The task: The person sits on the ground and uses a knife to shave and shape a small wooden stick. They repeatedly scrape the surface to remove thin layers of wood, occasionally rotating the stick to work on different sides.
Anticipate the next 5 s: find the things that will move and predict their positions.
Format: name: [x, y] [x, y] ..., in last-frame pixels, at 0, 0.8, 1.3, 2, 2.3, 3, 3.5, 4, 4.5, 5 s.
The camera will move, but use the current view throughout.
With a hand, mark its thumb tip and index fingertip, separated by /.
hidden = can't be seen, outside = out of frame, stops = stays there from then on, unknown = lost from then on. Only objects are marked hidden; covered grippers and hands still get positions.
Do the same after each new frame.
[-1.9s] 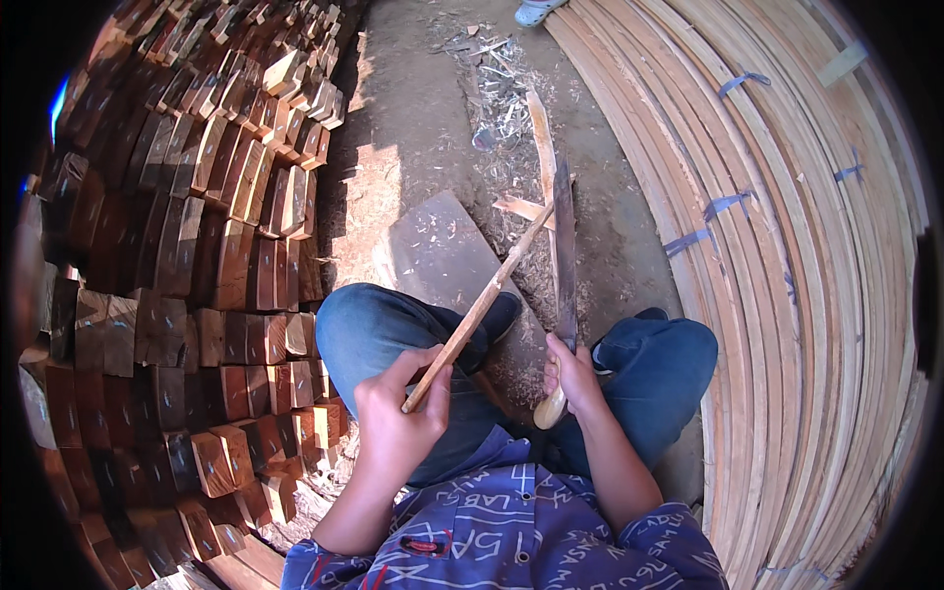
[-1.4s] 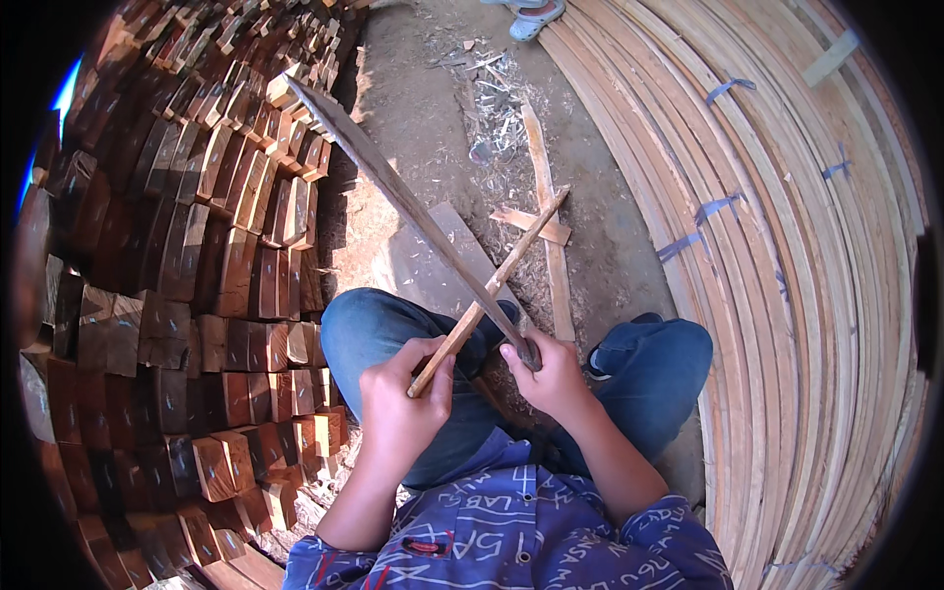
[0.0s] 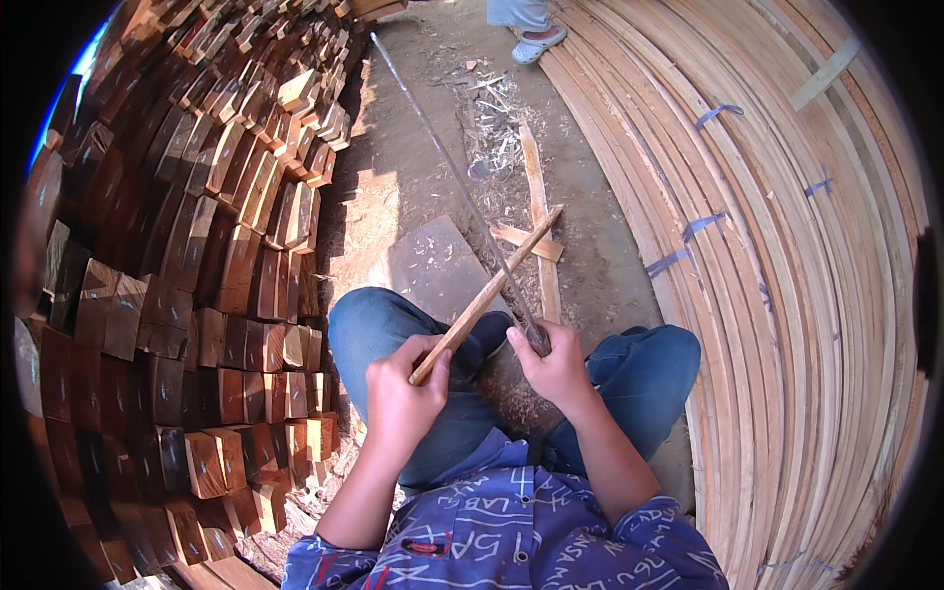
long machete knife: [475, 209] [438, 260] [362, 292] [422, 277] [442, 274] [514, 249] [518, 265] [444, 258] [414, 254] [380, 266]
left hand: [444, 351]/[443, 343] [441, 365]/[440, 356] [435, 361]/[433, 355] [439, 364]/[434, 359] [441, 364]/[436, 360] [427, 353]/[424, 347] [427, 356]/[423, 352] [432, 351]/[428, 350] [423, 350]/[420, 347] [413, 346]/[410, 344]
right hand: [514, 329]/[529, 346] [503, 355]/[513, 362] [492, 374]/[504, 375] [508, 362]/[515, 361] [510, 365]/[519, 364] [527, 341]/[539, 352] [531, 339]/[536, 344] [501, 341]/[510, 344] [493, 343]/[503, 352] [483, 352]/[494, 356]

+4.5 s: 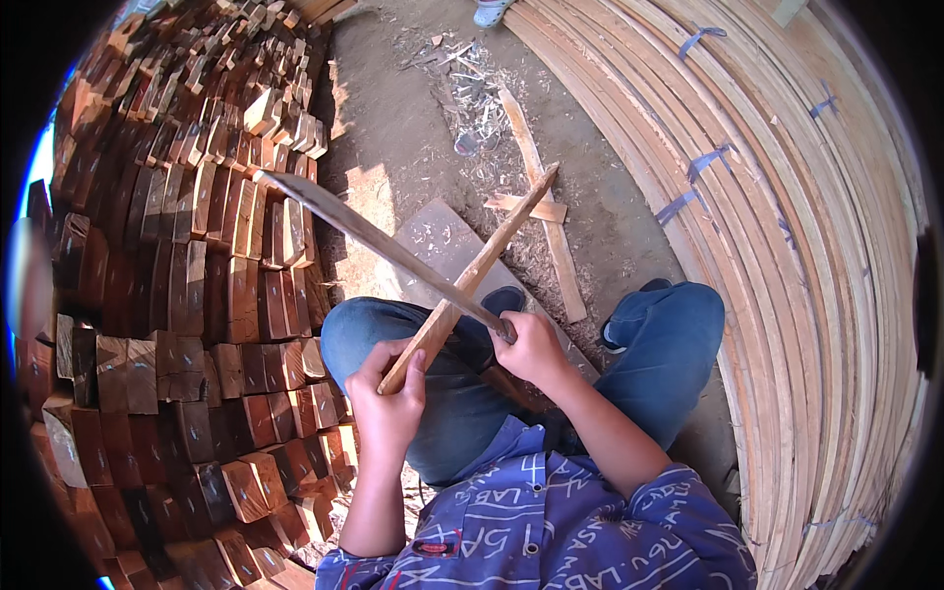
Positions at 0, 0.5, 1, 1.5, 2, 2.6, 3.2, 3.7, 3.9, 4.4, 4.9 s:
long machete knife: [395, 254] [363, 274] [368, 272] [408, 256] [429, 261] [413, 253] [399, 264] [439, 251] [364, 292] [382, 281] [424, 248]
right hand: [493, 329]/[506, 336] [483, 341]/[496, 342] [482, 344]/[494, 344] [493, 337]/[501, 335] [506, 330]/[514, 327] [494, 338]/[502, 337] [493, 341]/[502, 341] [507, 325]/[515, 324] [492, 343]/[504, 340] [493, 350]/[504, 346] [503, 324]/[511, 322]

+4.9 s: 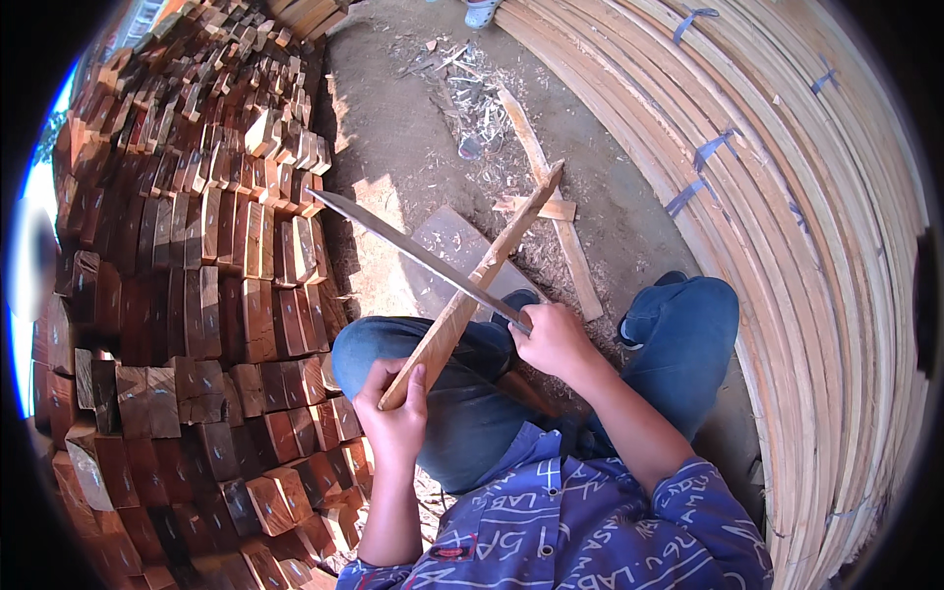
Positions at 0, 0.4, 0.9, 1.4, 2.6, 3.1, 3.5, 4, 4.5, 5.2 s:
long machete knife: [431, 261] [442, 265] [443, 264] [442, 268] [463, 264] [471, 263] [388, 314] [519, 219] [563, 276] [594, 272]
carved wooden stick: [474, 285] [476, 288] [475, 291] [475, 292] [475, 297] [474, 292] [472, 290] [467, 290] [468, 287] [499, 305]
left hand: [415, 367]/[412, 372] [420, 375]/[416, 383] [415, 377]/[412, 382] [416, 373]/[411, 383] [417, 384]/[410, 397] [413, 374]/[407, 389] [411, 375]/[407, 387] [414, 371]/[408, 381] [429, 354]/[418, 362] [485, 373]/[486, 359]
right hand: [515, 333]/[523, 329] [523, 327]/[528, 324] [528, 325]/[532, 324] [530, 319]/[536, 320] [541, 328]/[547, 325] [547, 321]/[552, 319] [524, 338]/[532, 331] [567, 294]/[578, 295] [565, 330]/[575, 335] [586, 355]/[599, 364]

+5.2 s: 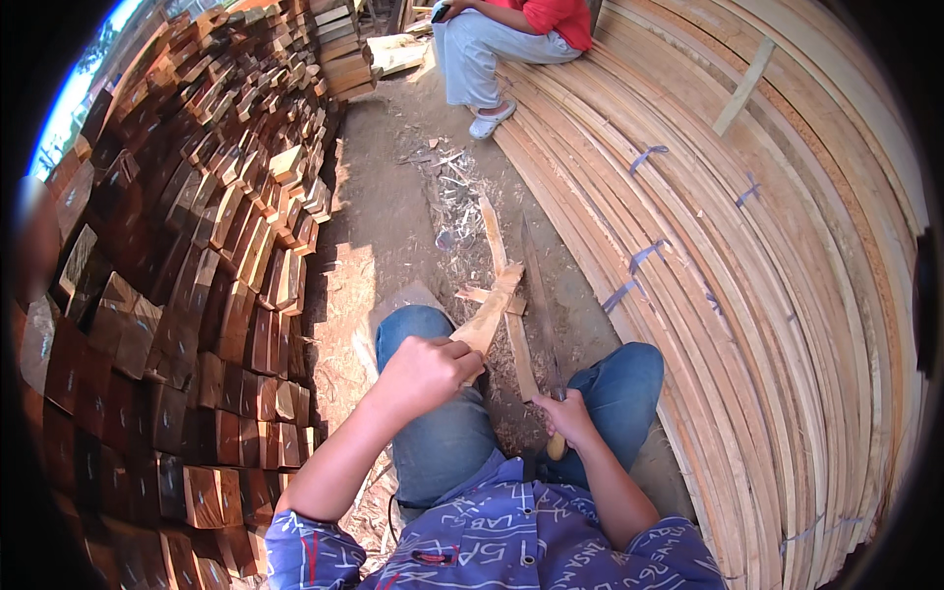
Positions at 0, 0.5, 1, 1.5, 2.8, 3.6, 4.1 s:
long machete knife: [544, 332] [485, 317] [431, 333] [426, 322] [449, 314] [402, 344] [418, 337]
carved wooden stick: [485, 322] [472, 312] [472, 319] [466, 314] stops
left hand: [466, 373]/[469, 362] [444, 370]/[432, 367] [435, 393]/[427, 379] [412, 380]/[417, 370] [410, 383]/[406, 377] [402, 389]/[403, 378] [406, 381]/[407, 374]
right hand: [533, 397]/[543, 407] [515, 382]/[524, 388] [491, 396]/[501, 402] [493, 389]/[503, 396] [503, 379]/[511, 383] [490, 392]/[494, 392] [496, 390]/[500, 392]

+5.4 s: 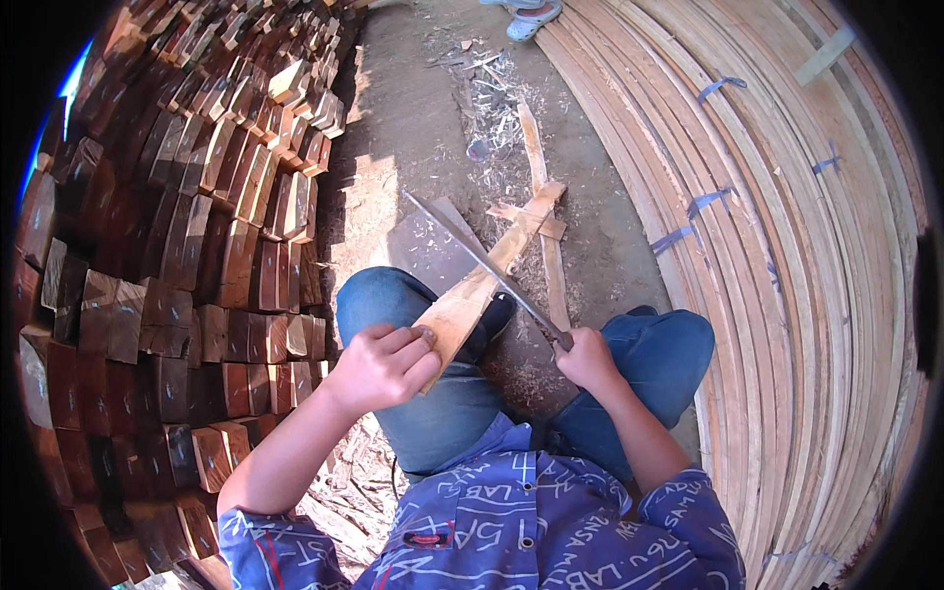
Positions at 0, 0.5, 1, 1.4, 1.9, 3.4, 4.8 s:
long machete knife: [494, 271] [458, 276] [481, 260] [422, 273] [435, 263] [414, 241] [448, 233]
carved wooden stick: [481, 283] [475, 281] [478, 279] [463, 279] [463, 270] [452, 259] [478, 263]
left hand: [420, 365]/[417, 362] [418, 355]/[414, 353] [426, 354]/[421, 350] [418, 353]/[414, 347] [415, 334]/[413, 325] [408, 320]/[390, 308] [431, 315]/[408, 319]
right hand: [550, 352]/[556, 352] [534, 350]/[541, 348] [537, 343]/[543, 343] [525, 353]/[532, 352] [526, 343]/[539, 345] [478, 327]/[498, 338] [507, 323]/[517, 331]

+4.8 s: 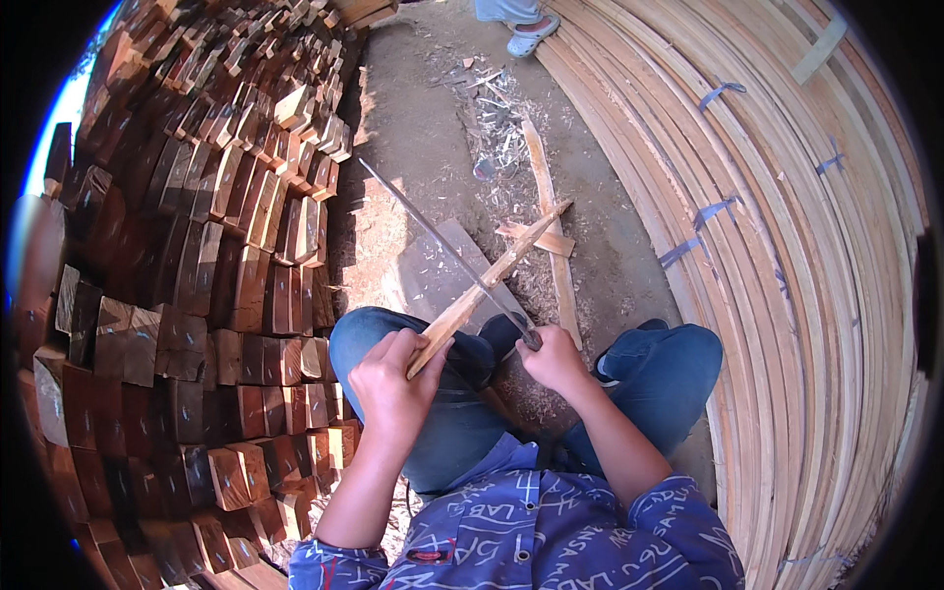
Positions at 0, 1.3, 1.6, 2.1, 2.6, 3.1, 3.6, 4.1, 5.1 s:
long machete knife: [456, 255] [415, 254] [451, 254] [460, 255] [457, 246] [378, 279] [364, 275] [484, 241] [610, 306]
carved wooden stick: [484, 286] [483, 280] [483, 282] [486, 281] [478, 275] [482, 280] [485, 280] [486, 274] [460, 267]
left hand: [440, 339]/[418, 344] [429, 337]/[411, 343] [426, 338]/[409, 345] [425, 336]/[410, 342] [428, 340]/[410, 341] [431, 341]/[413, 344] [433, 343]/[417, 346] [435, 333]/[417, 337] [444, 299]/[421, 306]
right hand: [517, 342]/[527, 349] [496, 348]/[510, 350] [515, 335]/[524, 340] [523, 332]/[530, 336] [513, 333]/[521, 334] [504, 339]/[511, 335] [497, 350]/[505, 346] [527, 330]/[537, 331] [598, 316]/[603, 328]

